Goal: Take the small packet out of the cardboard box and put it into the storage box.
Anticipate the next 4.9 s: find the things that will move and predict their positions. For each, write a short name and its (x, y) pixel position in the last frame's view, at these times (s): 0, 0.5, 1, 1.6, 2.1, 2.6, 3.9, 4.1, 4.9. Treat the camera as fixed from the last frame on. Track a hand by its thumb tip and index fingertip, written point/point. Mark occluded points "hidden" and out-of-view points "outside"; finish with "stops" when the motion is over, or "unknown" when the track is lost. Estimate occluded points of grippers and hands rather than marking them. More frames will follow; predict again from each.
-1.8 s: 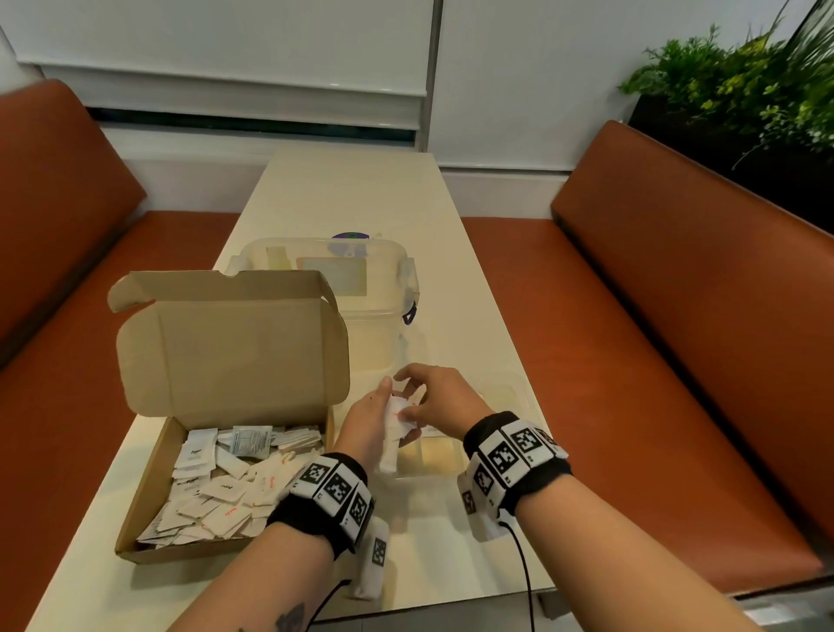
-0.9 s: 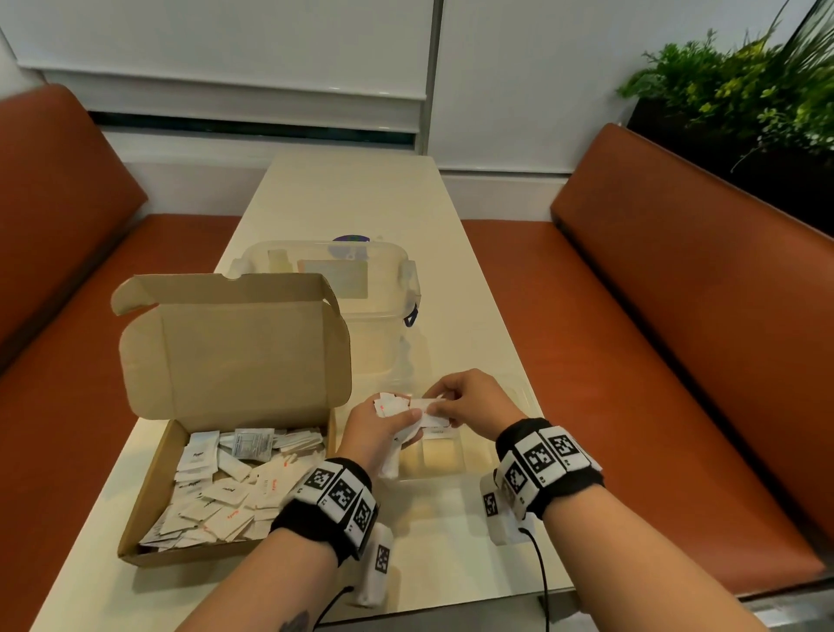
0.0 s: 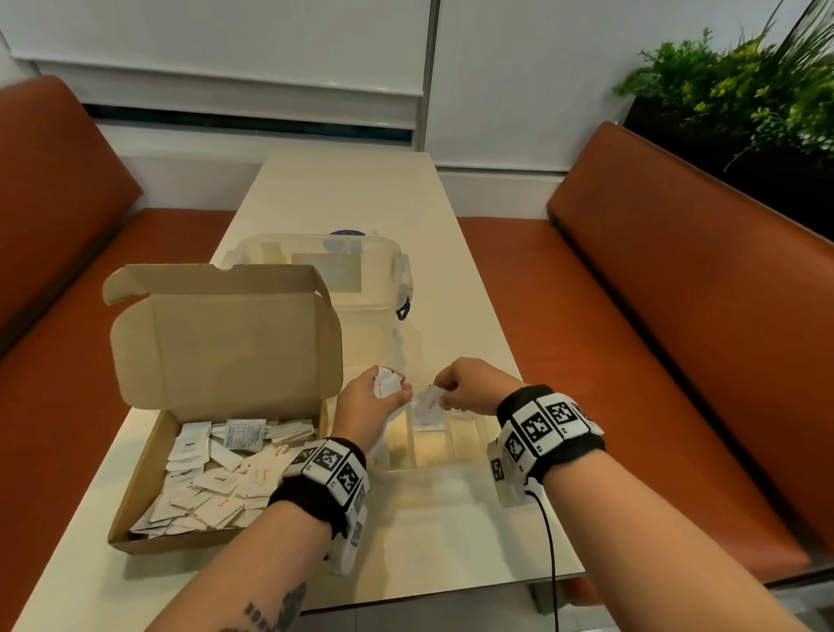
bunch of white packets and stick sachets: (387, 386) (388, 390) (380, 404) (375, 416) (378, 414) (382, 413) (391, 424) (397, 416) (390, 410)
small white packet with red print: (429, 403) (425, 414) (434, 399) (457, 401) (456, 402) stops
small white packet with red print: hidden hidden hidden hidden hidden hidden (418, 398) (418, 404) (455, 379)
left hand: (409, 387)/(404, 380) (414, 392)/(405, 380) (403, 399)/(394, 388) (399, 401)/(386, 392) (399, 402)/(387, 394) (376, 372)/(387, 389) (391, 434)/(409, 398) (407, 394)/(416, 389) (393, 398)/(400, 387)
right hand: (442, 400)/(438, 405) (428, 400)/(419, 392) (442, 389)/(438, 388) (468, 394)/(466, 395) (474, 395)/(463, 401) (405, 387)/(406, 384) (418, 402)/(421, 382) (414, 409)/(423, 386) (465, 368)/(461, 368)

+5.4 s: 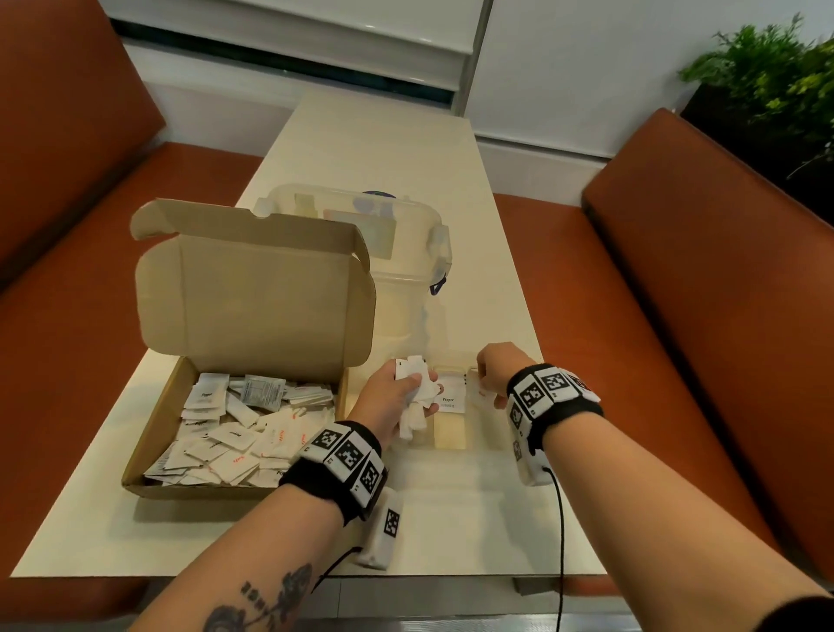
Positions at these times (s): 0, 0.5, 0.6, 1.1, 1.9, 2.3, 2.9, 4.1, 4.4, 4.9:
bunch of white packets and stick sachets: (414, 390) (414, 390) (414, 390) (415, 391) (422, 391) (410, 386) (406, 384) (395, 385) (399, 383) (413, 383)
small white packet with black print: hidden hidden hidden hidden (442, 396) (453, 398) (448, 373) (445, 393) (450, 403) (450, 403)
left hand: (417, 377)/(426, 366) (417, 379)/(427, 368) (418, 379)/(427, 369) (418, 379)/(428, 370) (437, 377)/(436, 376) (430, 373)/(424, 365) (421, 372)/(417, 361) (414, 376)/(405, 363) (418, 371)/(407, 360) (420, 354)/(426, 362)
right hand: (490, 376)/(488, 379) (495, 379)/(488, 378) (500, 377)/(491, 376) (498, 376)/(491, 377) (442, 375)/(444, 373) (460, 382)/(455, 379) (452, 370)/(457, 370) (457, 383)/(454, 373) (431, 362)/(434, 370) (440, 382)/(437, 371)

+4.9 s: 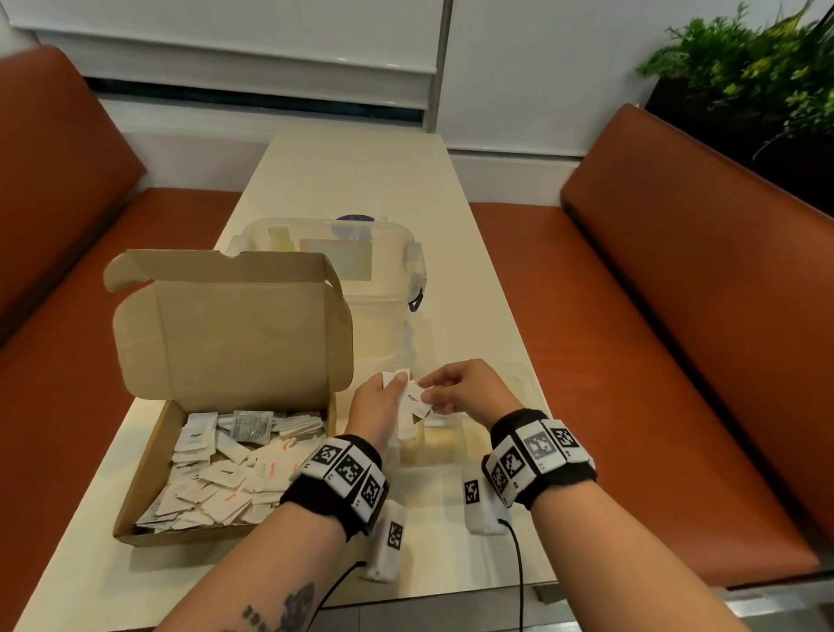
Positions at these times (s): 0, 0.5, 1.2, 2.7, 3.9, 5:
bunch of white packets and stick sachets: (400, 401) (398, 401) (388, 408) (378, 387) (371, 381) (390, 382)
small white packet with black print: (417, 400) (437, 390) (439, 402) hidden hidden hidden
narrow white stick sachet: hidden hidden hidden (414, 404) (393, 435) hidden
left hand: (403, 372)/(411, 379) (415, 378)/(414, 373) (383, 377)/(393, 371) (382, 362)/(394, 353) (378, 352)/(394, 342) (392, 349)/(409, 348)
right hand: (425, 398)/(422, 387) (443, 382)/(440, 378) (447, 398)/(446, 396) (418, 405)/(420, 394) (412, 405)/(401, 402) (393, 391)/(403, 379)

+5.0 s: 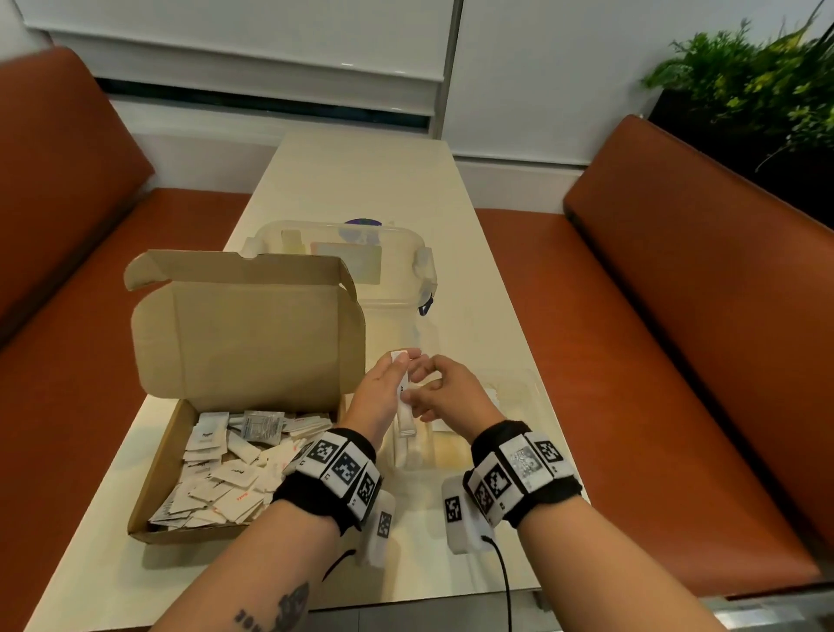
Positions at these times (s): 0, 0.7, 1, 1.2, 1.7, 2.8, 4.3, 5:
bunch of white packets and stick sachets: (401, 384) (407, 396) (411, 391) (412, 365) (405, 365) (415, 386) hidden hidden
narrow white stick sachet: (407, 412) (404, 425) (404, 431) (403, 434) (403, 434) (403, 434) (403, 434) hidden
narrow white stick sachet: hidden hidden hidden hidden hidden (425, 393) (438, 410) (405, 432)
left hand: (403, 352)/(420, 352) (399, 394)/(401, 382) (401, 384)/(406, 375) (403, 360)/(410, 348) (398, 359)/(403, 348) (401, 374)/(424, 378) (411, 368)/(420, 361) (403, 367)/(416, 354)
right hand: (405, 393)/(414, 382) (443, 424)/(435, 422) (433, 424)/(426, 416) (444, 389)/(431, 383) (413, 414)/(410, 404) (434, 392)/(437, 367) (431, 402)/(444, 395) (418, 411)/(409, 409)

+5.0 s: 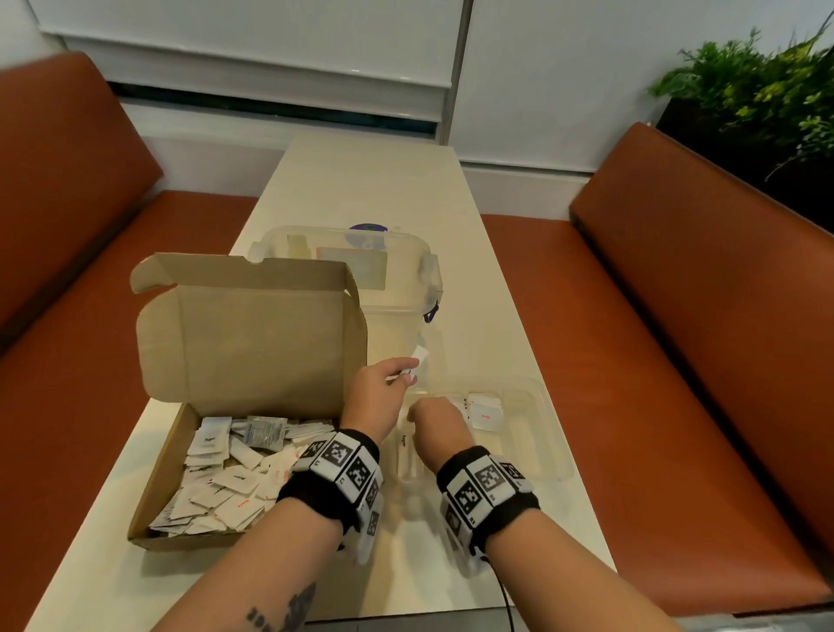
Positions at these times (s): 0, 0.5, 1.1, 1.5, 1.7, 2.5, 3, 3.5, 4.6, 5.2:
narrow white stick sachet: (416, 362) (419, 363) (427, 400) (432, 384) (433, 397) (426, 408) hidden hidden hidden (414, 431)
left hand: (407, 374)/(420, 361) (409, 376)/(422, 362) (419, 391)/(434, 378) (411, 369)/(403, 376) (421, 379)/(413, 374) (409, 407)/(413, 405) (415, 420)/(417, 416) (411, 410)/(417, 413) (412, 416)/(417, 416) (398, 399)/(409, 399)
right hand: (421, 419)/(412, 416) (413, 458)/(421, 427) (442, 376)/(446, 359) (454, 389)/(463, 389) (440, 410)/(455, 405) (449, 442)/(442, 438) (556, 429)/(555, 387) (541, 448)/(549, 396) stops

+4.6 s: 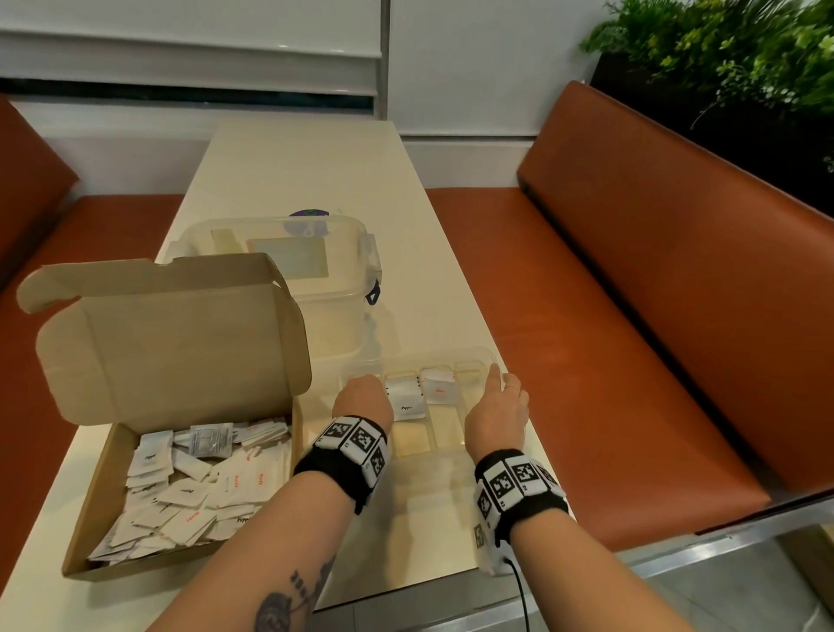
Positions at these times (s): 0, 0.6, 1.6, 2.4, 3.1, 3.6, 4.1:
handful of white packets: hidden hidden hidden hidden (201, 405) (176, 422) (173, 421)
left hand: (366, 401)/(373, 401) (346, 386)/(357, 385) (160, 442)/(175, 445) (172, 412)/(186, 418) (183, 383)/(200, 377) (173, 409)/(181, 402) (163, 407)/(175, 399)
right hand: (495, 411)/(499, 361) (493, 412)/(501, 363) (228, 481)/(208, 466) (222, 492)/(229, 465) (209, 414)/(219, 391) (217, 427)/(217, 413) (247, 523)/(226, 498)

